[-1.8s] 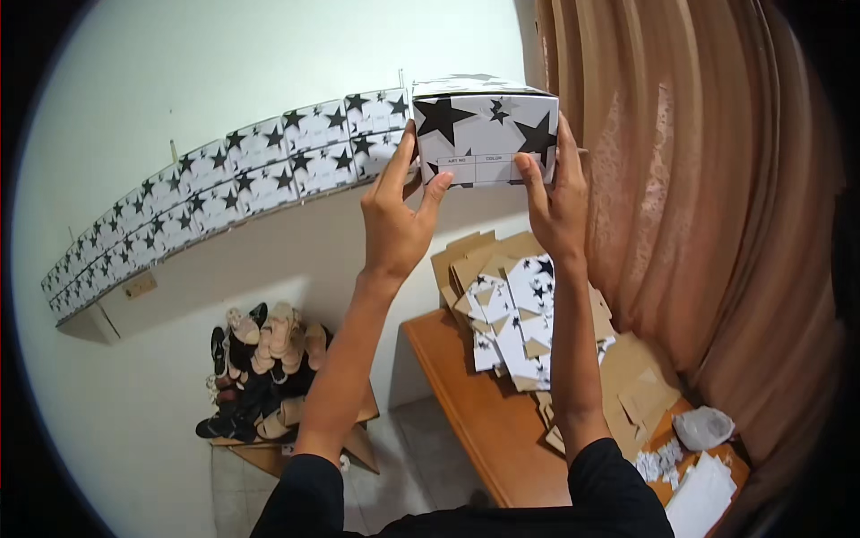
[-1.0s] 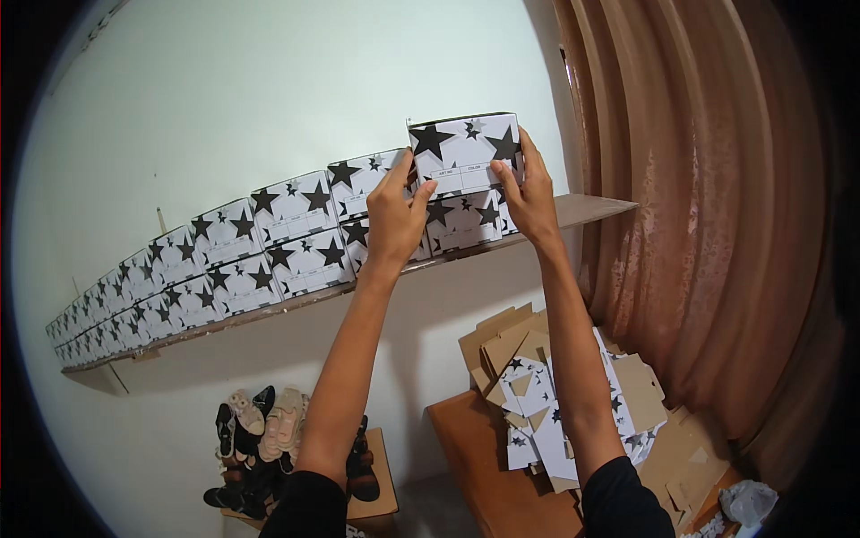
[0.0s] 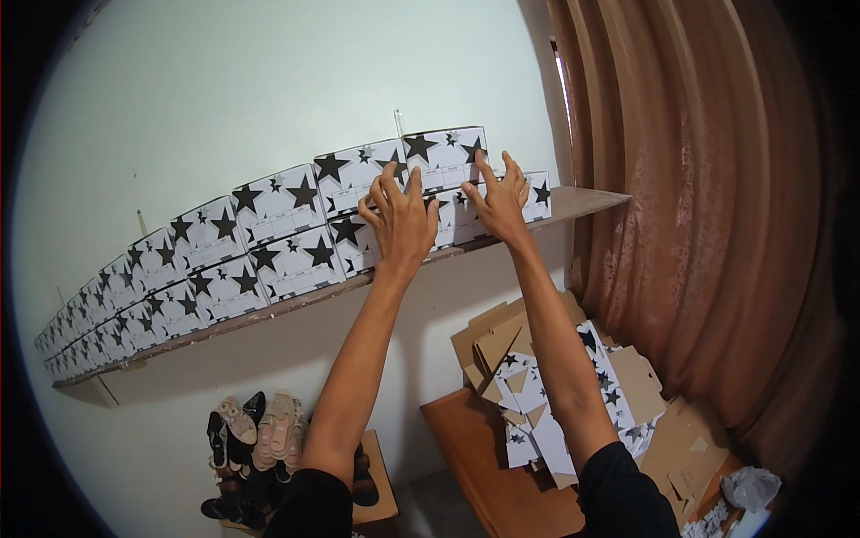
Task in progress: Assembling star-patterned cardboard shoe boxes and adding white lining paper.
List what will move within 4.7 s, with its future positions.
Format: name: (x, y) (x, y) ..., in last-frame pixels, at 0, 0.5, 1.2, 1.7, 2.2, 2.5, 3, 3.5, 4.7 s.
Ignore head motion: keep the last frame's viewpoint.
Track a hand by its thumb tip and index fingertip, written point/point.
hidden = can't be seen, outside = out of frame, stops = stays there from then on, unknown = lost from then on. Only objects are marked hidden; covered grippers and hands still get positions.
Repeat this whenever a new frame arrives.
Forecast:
foldable star-patterned shoe box: (591, 378) (591, 378) (591, 378) (593, 379) (594, 371) (590, 378) (593, 477) outside hidden
left hand: (434, 205)/(415, 174) (484, 402)/(477, 379) (561, 458)/(557, 441) (571, 445)/(562, 432) (573, 419)/(559, 406) (573, 384)/(564, 379) (545, 536)/(599, 490) outside outside
right hand: (464, 189)/(480, 156) (533, 379)/(553, 353) (597, 467)/(617, 455) (597, 444)/(619, 444) (606, 419)/(617, 416) (607, 437)/(613, 431) (623, 507)/(633, 499) outside unknown

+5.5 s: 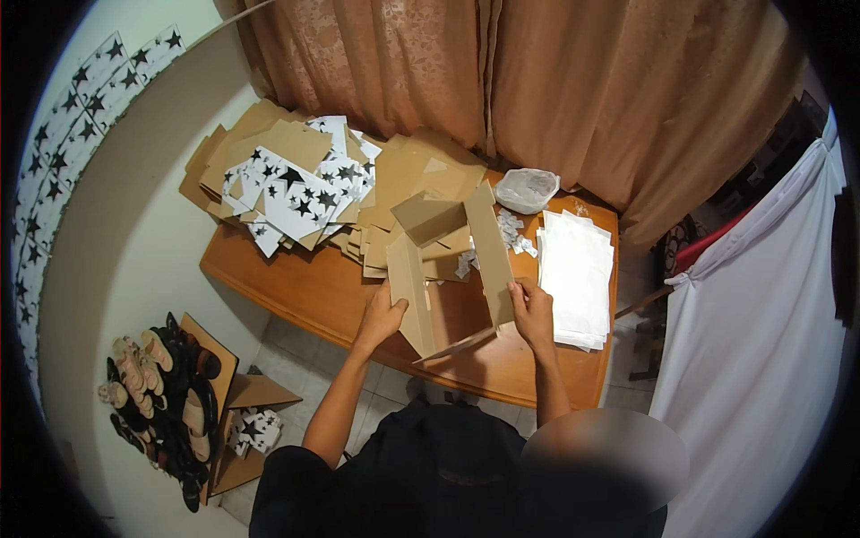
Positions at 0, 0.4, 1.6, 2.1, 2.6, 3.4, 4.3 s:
foldable star-patterned shoe box: (447, 276) (456, 279) (455, 293) (455, 313) (454, 311) (450, 321) (444, 320)
left hand: (403, 302)/(399, 281) (413, 294)/(404, 273) (451, 317)/(446, 310) (455, 313)/(445, 316) (461, 309)/(449, 311) (446, 315)/(440, 305) (443, 320)/(444, 305)
right hand: (514, 282)/(513, 282) (496, 326)/(504, 282) (517, 307)/(510, 278) (518, 303)/(506, 285) (514, 291)/(511, 277) (484, 331)/(490, 310) (517, 317)/(511, 307)

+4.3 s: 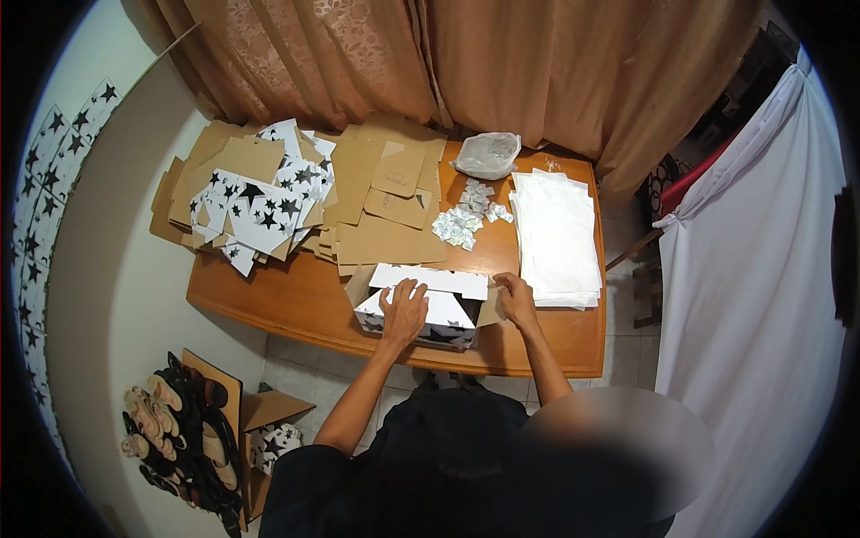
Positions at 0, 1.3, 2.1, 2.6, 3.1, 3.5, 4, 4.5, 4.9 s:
left hand: (427, 304)/(425, 289) (452, 332)/(447, 289) unknown
right hand: (502, 289)/(495, 279) (470, 319)/(470, 286) (464, 327)/(461, 295) (462, 330)/(459, 298) (462, 332)/(461, 302) (461, 333)/(459, 302) (463, 333)/(459, 303) (463, 335)/(458, 302) (460, 335)/(466, 289)

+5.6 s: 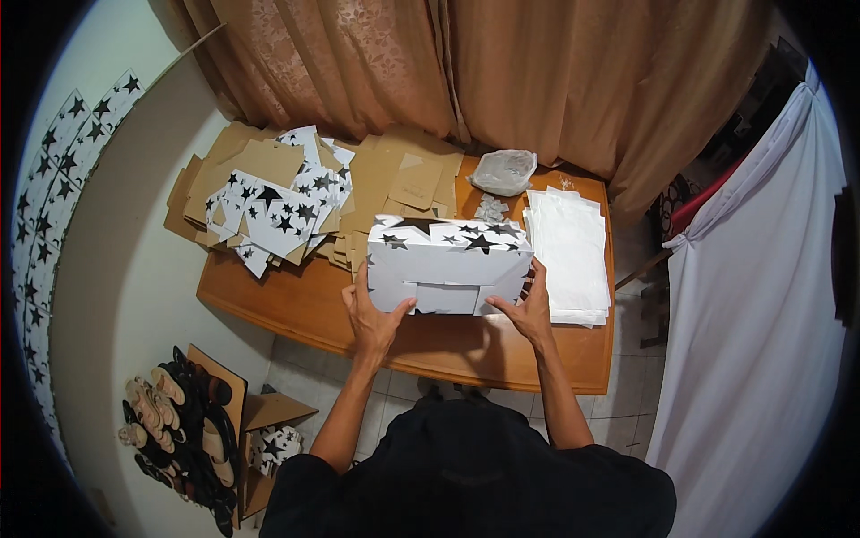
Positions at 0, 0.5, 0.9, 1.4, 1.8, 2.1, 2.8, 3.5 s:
foldable star-patterned shoe box: (447, 266) (452, 264) (452, 299) (453, 306) (466, 299) (479, 296) (487, 292) (428, 304)
left hand: (415, 303)/(366, 266) (406, 311)/(383, 283) (410, 338)/(392, 315) (396, 315)/(392, 302) (455, 347)/(452, 339) (472, 313)/(475, 315) (448, 236)/(446, 213) (377, 293)/(367, 283)
right hand: (487, 302)/(529, 259) (500, 304)/(516, 283) (499, 332)/(514, 319) (477, 342)/(489, 335) (459, 362)/(493, 302) (485, 351)/(507, 318) (556, 300)/(554, 292) (481, 299)/(495, 272)

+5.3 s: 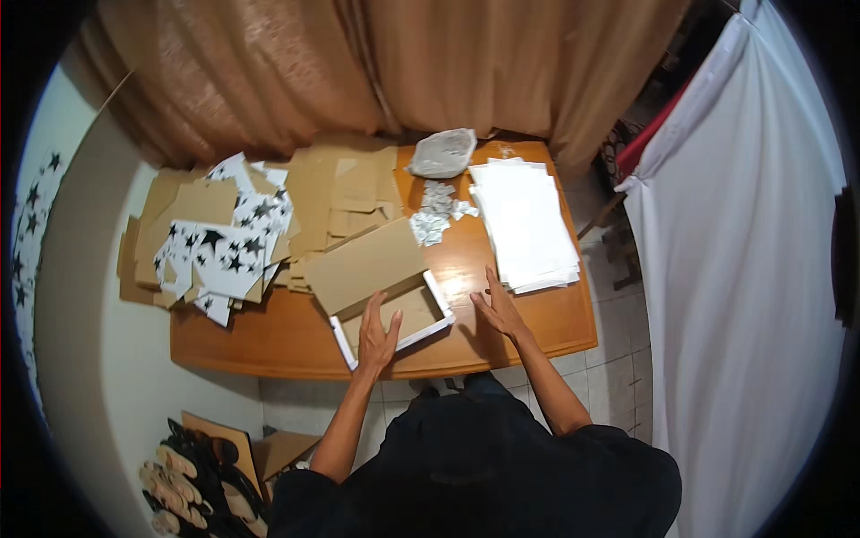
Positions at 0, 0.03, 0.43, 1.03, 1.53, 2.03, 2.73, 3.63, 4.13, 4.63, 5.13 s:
white lining paper sheet: (524, 225) (524, 225) (524, 225) (529, 223) (531, 225) (531, 201) (509, 235) (374, 314) (373, 312) (364, 311) (373, 317)
left hand: (397, 316)/(382, 299) (407, 310)/(394, 293) (499, 278)/(487, 265) (503, 257)/(490, 250) (501, 261)/(492, 250) (492, 241)/(489, 238) (477, 297)/(470, 292) (337, 333)/(336, 329) (339, 331)/(336, 330) (375, 333)/(368, 313) (388, 343)/(377, 314)
right hand: (472, 298)/(490, 269) (479, 295)/(497, 268) (544, 280)/(556, 263) (555, 256)/(566, 239) (555, 258)/(560, 251) (556, 242)/(558, 247) (541, 242)/(533, 232) (441, 269)/(439, 266) (446, 275)/(451, 265) (420, 307)/(411, 294) (414, 316)/(403, 295)

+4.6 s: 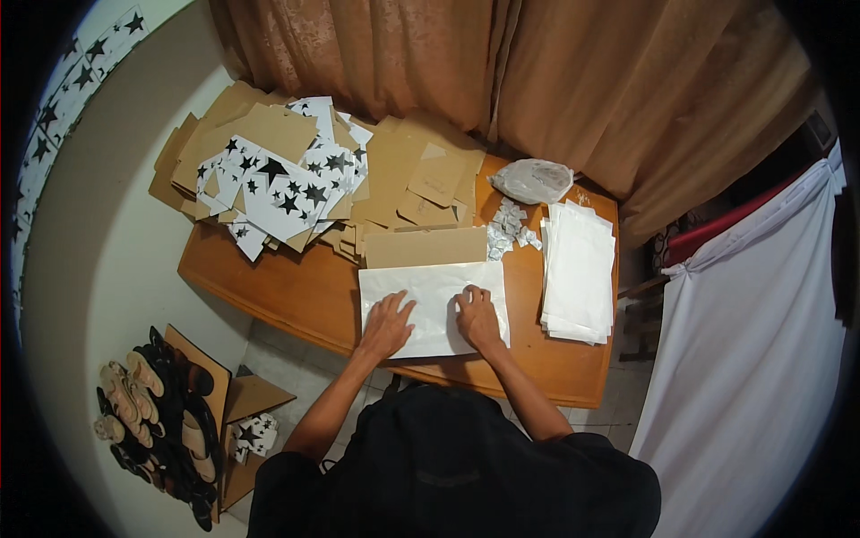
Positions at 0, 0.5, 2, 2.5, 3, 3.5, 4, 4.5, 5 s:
foldable star-patterned shoe box: (426, 252) (426, 252) (426, 252) (426, 252) (426, 252) (427, 289) (393, 286) (398, 277) (385, 285)
white lining paper sheet: (434, 309) (436, 317) (433, 320) (435, 321) (430, 323) (411, 308) stops
left hand: (411, 326)/(411, 304) (416, 338)/(416, 306) (404, 339)/(413, 312) (406, 342)/(415, 313) (422, 336)/(428, 324) (391, 310)/(383, 302) (348, 320)/(343, 313) (361, 300)/(351, 285) (488, 272)/(483, 267)
right hand: (462, 316)/(458, 300) (450, 321)/(448, 297) (455, 328)/(454, 308) (457, 324)/(459, 305) (445, 325)/(436, 316) (487, 305)/(489, 290) (454, 297)/(458, 286) (463, 298)/(467, 291) (508, 281)/(508, 279)

